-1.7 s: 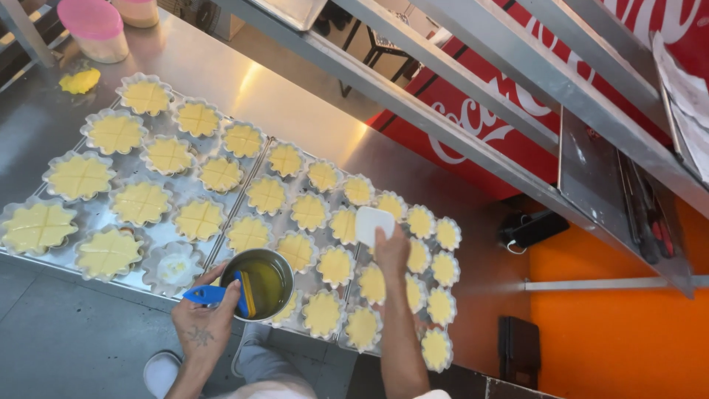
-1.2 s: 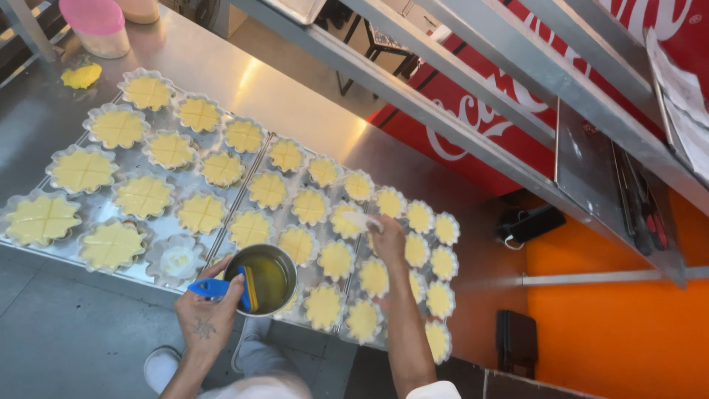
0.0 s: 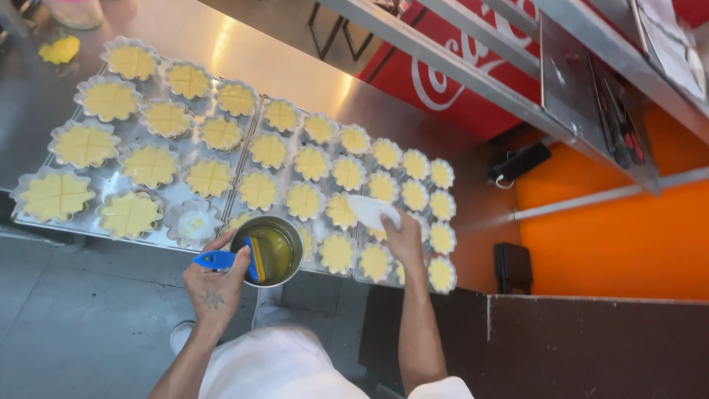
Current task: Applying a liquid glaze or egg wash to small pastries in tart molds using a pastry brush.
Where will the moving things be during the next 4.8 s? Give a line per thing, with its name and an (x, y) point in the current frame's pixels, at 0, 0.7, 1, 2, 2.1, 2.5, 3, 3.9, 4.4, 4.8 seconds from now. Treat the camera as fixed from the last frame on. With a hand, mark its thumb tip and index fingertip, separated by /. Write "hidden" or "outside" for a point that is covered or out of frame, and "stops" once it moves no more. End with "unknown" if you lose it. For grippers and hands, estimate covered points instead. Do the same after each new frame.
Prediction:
small metal cup: (267, 250) (239, 278) (245, 272) (358, 271) (373, 266) (380, 266) (352, 282) (331, 266) (338, 241) (342, 233)
blue-handled pastry brush: (233, 260) (201, 287) (208, 280) (336, 267) (346, 265) (355, 272) (324, 289) (305, 278) (313, 253) (317, 245)
white plastic dough scraper: (373, 213) (368, 254) (353, 255) (387, 274) (409, 272) (423, 255) (414, 262) (405, 246) (409, 218) (394, 218)
left hand: (244, 247)/(234, 230) (221, 278)/(211, 258) (225, 270)/(216, 253) (348, 267)/(343, 247) (358, 262)/(352, 244) (368, 267)/(361, 251) (334, 284)/(327, 268) (318, 267)/(306, 253) (325, 246)/(313, 232) (329, 237)/(316, 224)
right hand: (384, 217)/(387, 206) (373, 259)/(381, 256) (361, 261)/(358, 253) (398, 280)/(396, 266) (426, 280)/(423, 270) (441, 261)/(437, 254) (416, 272)/(422, 264) (414, 253)/(417, 242) (411, 226)/(414, 221) (405, 222)/(399, 216)

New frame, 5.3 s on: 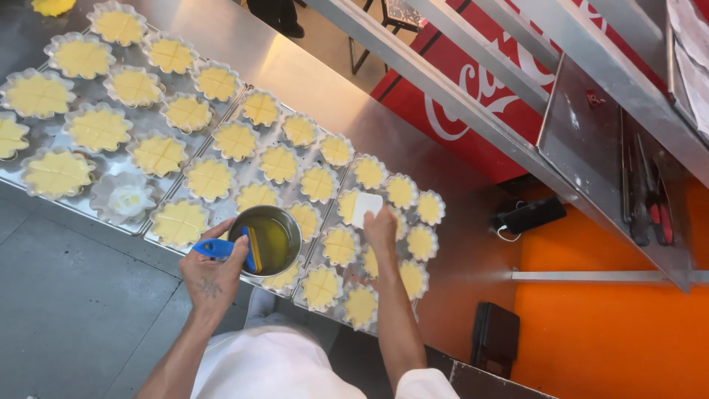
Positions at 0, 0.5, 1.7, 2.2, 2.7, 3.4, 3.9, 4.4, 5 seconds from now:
small metal cup: (265, 241) (268, 238) (257, 239) (275, 301) (328, 284) (361, 228) (341, 244) (332, 258) (325, 271)
blue-handled pastry brush: (229, 249) (235, 250) (222, 251) (253, 295) (298, 275) (331, 230) (312, 251) (299, 263) (290, 278)
white plastic dough scraper: (367, 211) (366, 204) (389, 175) (289, 293) (373, 298) (437, 190) (433, 190) (427, 220) (410, 221)
left hand: (247, 241)/(235, 222) (252, 238)/(236, 221) (235, 237)/(224, 222) (270, 297)/(268, 274) (314, 274)/(316, 253) (347, 222)/(336, 208) (325, 241)/(311, 228) (314, 254)/(304, 238) (306, 267)/(295, 249)
right hand: (366, 215)/(373, 209) (374, 210)/(372, 203) (401, 181)/(401, 178) (284, 303)/(293, 285) (381, 313)/(383, 307) (444, 197)/(447, 190) (442, 192)/(438, 188) (433, 225)/(437, 220) (419, 222)/(416, 221)

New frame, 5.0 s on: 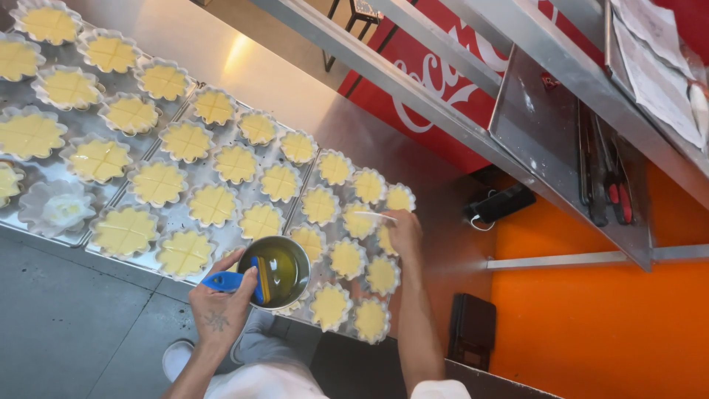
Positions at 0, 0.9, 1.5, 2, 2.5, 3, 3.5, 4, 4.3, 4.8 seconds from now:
small metal cup: (275, 272) (264, 313) (256, 354) (228, 382) (278, 354) (320, 343) (344, 329) (308, 330) (299, 323) (308, 314)
blue-handled pastry brush: (236, 282) (224, 321) (213, 357) (185, 386) (244, 357) (292, 333) (315, 321) (275, 331) (266, 327) (273, 320)
white plastic dough scraper: (376, 216) (376, 266) (358, 326) (352, 325) (364, 366) (362, 360) (408, 351) (380, 337) (391, 335) (406, 284)
left hand: (252, 269)/(242, 250) (241, 309)/(234, 289) (237, 347)/(233, 326) (204, 379)/(203, 356) (258, 352)/(254, 330) (305, 334)/(304, 312) (326, 321)/(325, 302) (290, 326)/(285, 307) (280, 325)/(275, 306) (291, 313)/(284, 295)
right hand: (385, 216)/(382, 215) (386, 271)/(388, 266) (360, 332)/(376, 317) (357, 330)/(359, 321) (372, 375)/(383, 363) (372, 375)/(376, 356) (418, 365)/(413, 362) (385, 340)/(393, 331) (399, 342)/(394, 333) (411, 289)/(417, 281)

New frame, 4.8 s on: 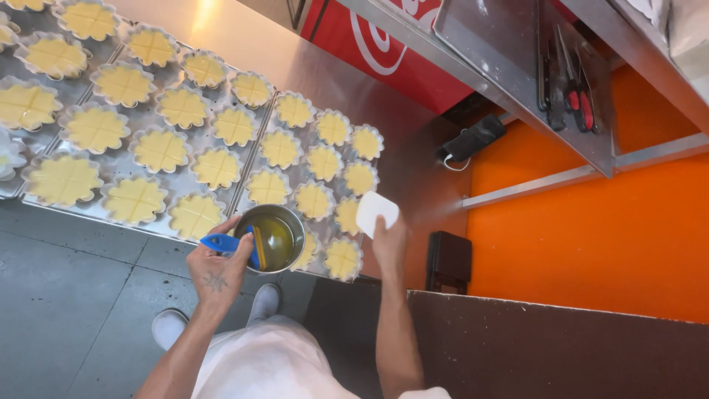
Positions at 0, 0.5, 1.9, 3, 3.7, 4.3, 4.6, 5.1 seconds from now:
small metal cup: (270, 238) (269, 222) (279, 218) (261, 229) (53, 277) outside outside outside
blue-handled pastry brush: (234, 245) (234, 231) (249, 236) (227, 247) outside outside outside outside
white plastic dough scraper: (377, 214) (369, 209) (409, 134) (399, 153) (126, 243) (51, 238) (64, 212) (38, 271)
left hand: (253, 238)/(243, 221) (251, 225)/(239, 208) (259, 220)/(243, 209) (237, 231)/(222, 221) (26, 283)/(5, 259) outside outside outside
right hand: (381, 218)/(388, 211) (375, 212)/(370, 207) (416, 139)/(417, 132) (407, 160)/(410, 150) (139, 245)/(149, 234) (57, 248)/(91, 213) (70, 226)/(91, 201) (38, 285)/(67, 254)

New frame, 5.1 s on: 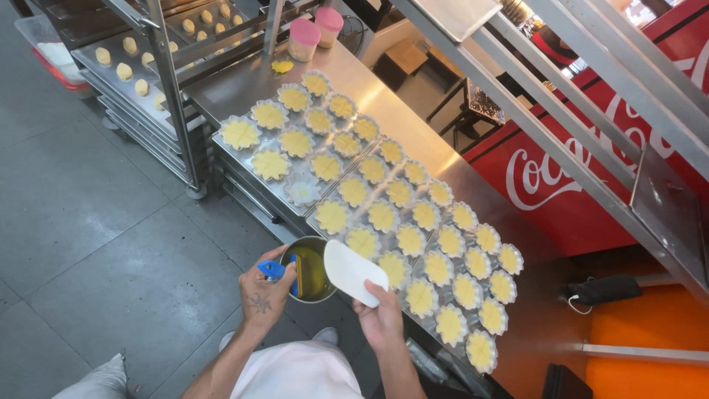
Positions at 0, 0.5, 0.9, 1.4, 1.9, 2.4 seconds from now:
small metal cup: (310, 270) (314, 278) (328, 289) (374, 296) (455, 301) (494, 314)
blue-handled pastry brush: (279, 272) (284, 279) (298, 285) (348, 288) (432, 295) (474, 305)
white plastic dough scraper: (356, 273) (351, 280) (369, 275) (411, 309) (495, 303) outside
left hand: (293, 265)/(287, 248) (296, 271)/(292, 257) (310, 285)/(308, 269) (360, 284)/(359, 271) (444, 292)/(440, 280) (488, 304)/(477, 288)
right hand: (365, 282)/(365, 269) (357, 300)/(361, 284) (386, 291)/(377, 278) (425, 340)/(422, 317) (510, 326)/(501, 306) outside

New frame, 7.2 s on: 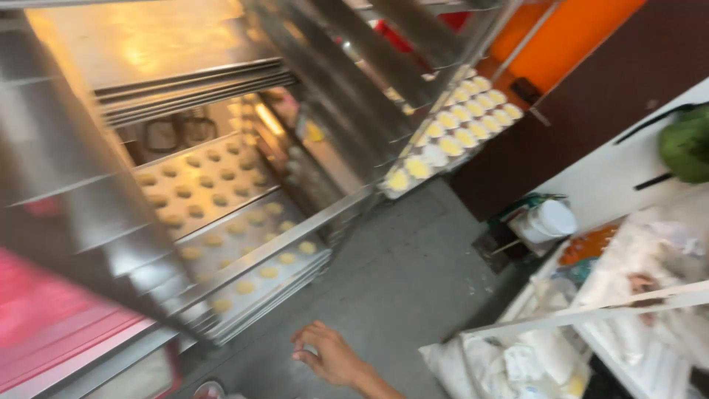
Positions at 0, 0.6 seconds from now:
left hand: (235, 366)/(229, 361) (424, 209)/(420, 211)
right hand: (295, 350)/(299, 347) (476, 217)/(476, 219)

